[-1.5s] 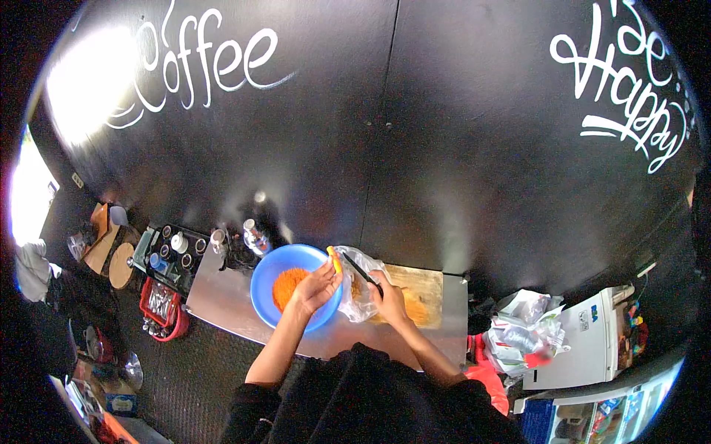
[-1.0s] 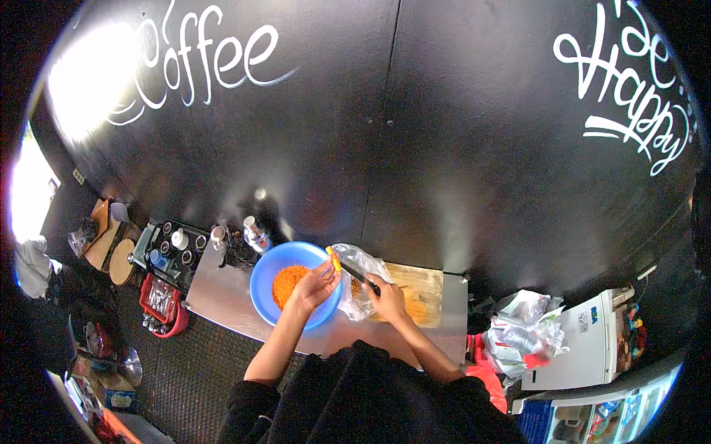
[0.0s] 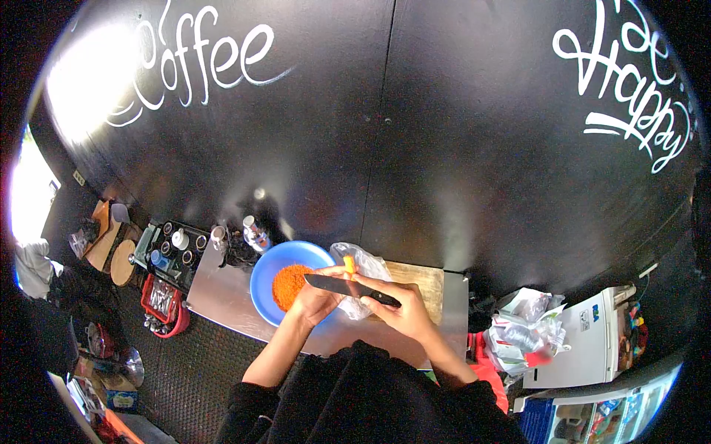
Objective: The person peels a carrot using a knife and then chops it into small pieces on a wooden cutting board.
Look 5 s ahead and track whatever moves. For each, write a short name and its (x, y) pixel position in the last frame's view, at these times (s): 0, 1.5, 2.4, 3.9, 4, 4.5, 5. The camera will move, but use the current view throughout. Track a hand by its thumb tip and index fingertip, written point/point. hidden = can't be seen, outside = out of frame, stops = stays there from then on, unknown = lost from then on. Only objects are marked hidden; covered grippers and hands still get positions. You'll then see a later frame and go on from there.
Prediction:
black-handled kitchen knife: (351, 289) (354, 279) (357, 282) (367, 266) (367, 269) (354, 284) (350, 279)
right hand: (366, 301)/(362, 275) (367, 292)/(366, 271) (374, 295)/(371, 266) (381, 277)/(368, 290) (380, 284)/(366, 290) (372, 297)/(366, 273) (362, 292)/(361, 270)

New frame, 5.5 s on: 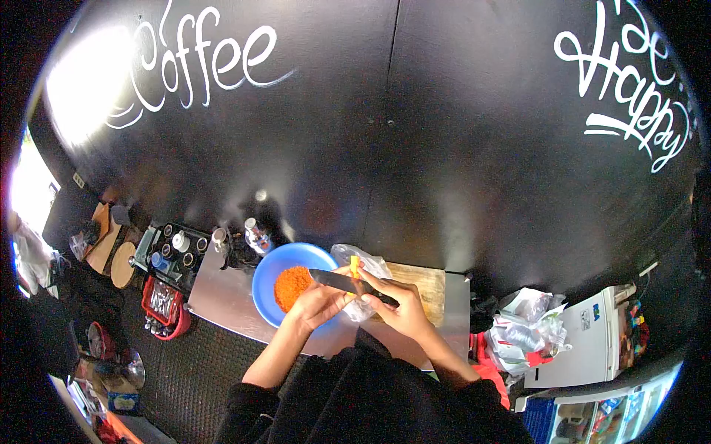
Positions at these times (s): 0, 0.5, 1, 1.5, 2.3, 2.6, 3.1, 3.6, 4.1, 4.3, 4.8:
small carrot: (354, 274) (359, 278) (362, 277) (363, 282) (359, 277) (359, 282) (360, 279) (359, 280) (358, 281) (358, 283) (361, 288)
black-handled kitchen knife: (352, 285) (360, 277) (365, 281) (363, 277) (358, 284) (359, 283) (362, 280) (358, 277) (358, 277) (359, 276) (361, 267)
left hand: (346, 287)/(355, 268) (348, 282)/(357, 274) (354, 281)/(362, 274) (357, 293)/(365, 284) (350, 284)/(355, 269) (354, 287)/(361, 272) (352, 281)/(359, 269) (354, 283)/(357, 266) (352, 278)/(359, 267) (351, 280)/(356, 267) (357, 284)/(366, 281)
right hand: (367, 299)/(365, 270) (368, 289)/(368, 268) (378, 295)/(376, 268) (375, 291)/(373, 270) (373, 298)/(370, 270) (370, 296)/(367, 276) (376, 291)/(375, 262) (371, 290)/(373, 260) (373, 290)/(374, 258) (373, 290)/(372, 259) (373, 281)/(372, 260)

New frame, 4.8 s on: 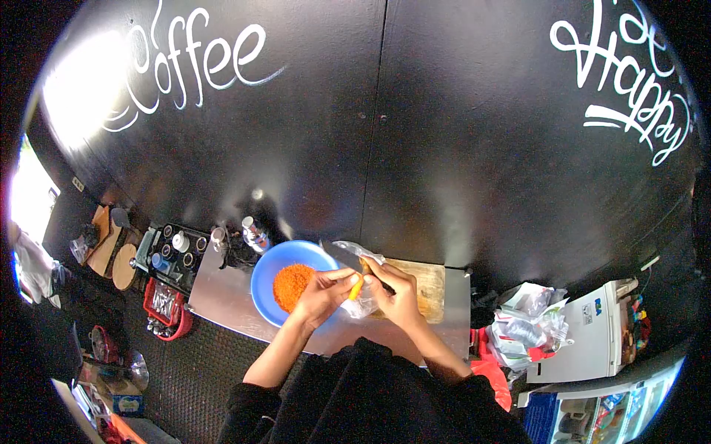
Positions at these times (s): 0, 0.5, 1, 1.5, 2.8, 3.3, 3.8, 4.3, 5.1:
black-handled kitchen knife: (357, 264) (356, 276) (355, 271) (356, 277) (353, 282) (353, 280) (358, 278) stops
left hand: (354, 282)/(362, 279) (349, 278)/(355, 271) (355, 287)/(360, 281) (351, 278)/(357, 265) (348, 282)/(356, 271) (351, 290)/(358, 278) (351, 284)/(360, 281) (356, 287)/(365, 283) (353, 282)/(358, 276)

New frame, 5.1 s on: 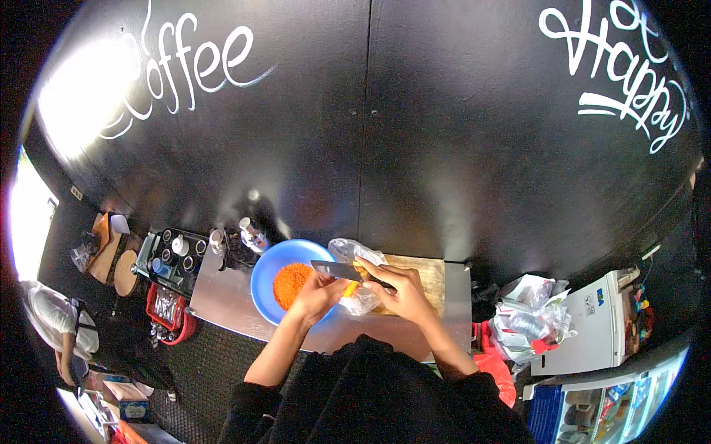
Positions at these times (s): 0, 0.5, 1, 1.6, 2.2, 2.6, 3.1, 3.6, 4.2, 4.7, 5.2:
small carrot: (352, 285) (353, 286) (336, 283) (333, 297) (345, 303) (347, 302) (357, 305) (388, 311) (358, 295) (377, 310) (393, 314)
black-handled kitchen knife: (353, 273) (350, 271) (365, 274) (363, 275) (364, 282) (364, 271) (366, 270) (406, 277) (392, 277) (410, 270) (404, 291)
left hand: (349, 279)/(355, 273) (350, 283)/(356, 277) (331, 279)/(340, 274) (327, 293)/(332, 290) (339, 297)/(344, 294) (340, 296)/(346, 292) (349, 299)/(355, 296) (386, 306)/(389, 303) (352, 293)/(356, 288) (372, 304)/(374, 301) (388, 307)/(392, 307)
right hand: (368, 284)/(362, 259) (363, 283)/(359, 261) (361, 277)/(360, 264) (358, 279)/(366, 276) (366, 289)/(367, 277) (366, 281)/(372, 280) (369, 280)/(375, 280) (408, 288)/(411, 281) (398, 285)/(398, 277) (413, 282)/(418, 273) (397, 298)/(402, 298)

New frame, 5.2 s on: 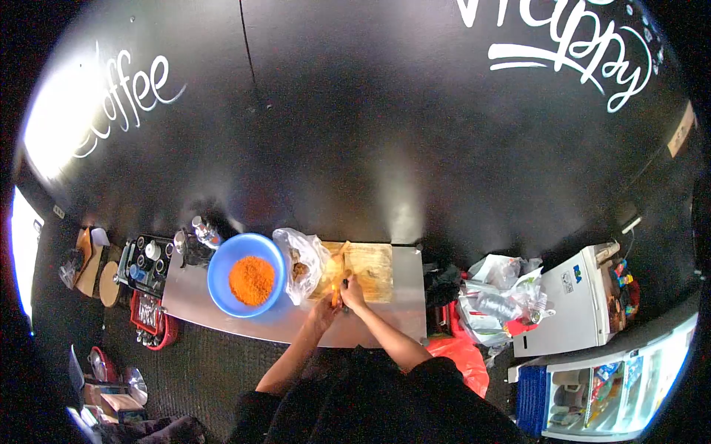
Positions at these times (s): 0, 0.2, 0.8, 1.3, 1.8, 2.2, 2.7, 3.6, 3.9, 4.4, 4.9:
small carrot: (336, 299) (328, 305) (359, 291) (363, 291) (361, 291) stops
black-handled kitchen knife: (345, 275) (339, 273) (373, 292) (376, 294) (373, 293) stops
left hand: (330, 292)/(334, 292) (322, 298)/(328, 297) (361, 292)/(361, 286) (360, 295)/(361, 292) stops
right hand: (339, 283)/(345, 283) (341, 278)/(345, 275) (375, 305)/(380, 304) (376, 304)/(383, 304) (372, 310)/(378, 309) (371, 304)/(377, 299) (371, 300)/(378, 299) (370, 306)/(377, 304) (371, 304)/(376, 300) (371, 307)/(376, 302) (370, 312)/(374, 309)

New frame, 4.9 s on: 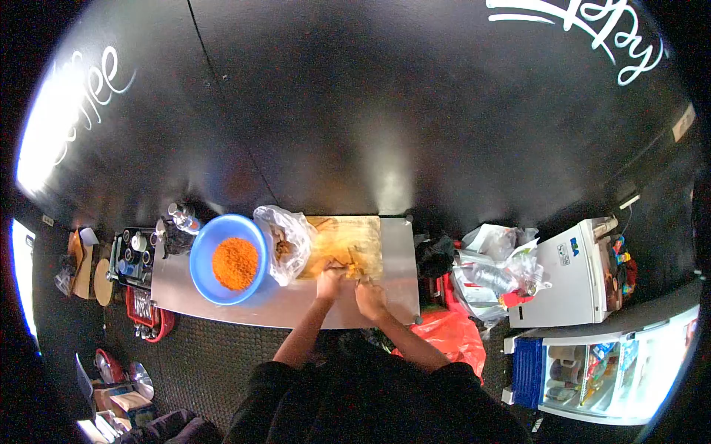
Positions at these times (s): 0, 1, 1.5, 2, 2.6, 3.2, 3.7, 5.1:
right hand: (359, 291)/(363, 288) (354, 288)/(360, 289) (352, 288)/(359, 289) (354, 285)/(360, 284) (354, 281)/(361, 276) (354, 274)/(360, 268) (355, 275)/(361, 270) (351, 280)/(356, 274)

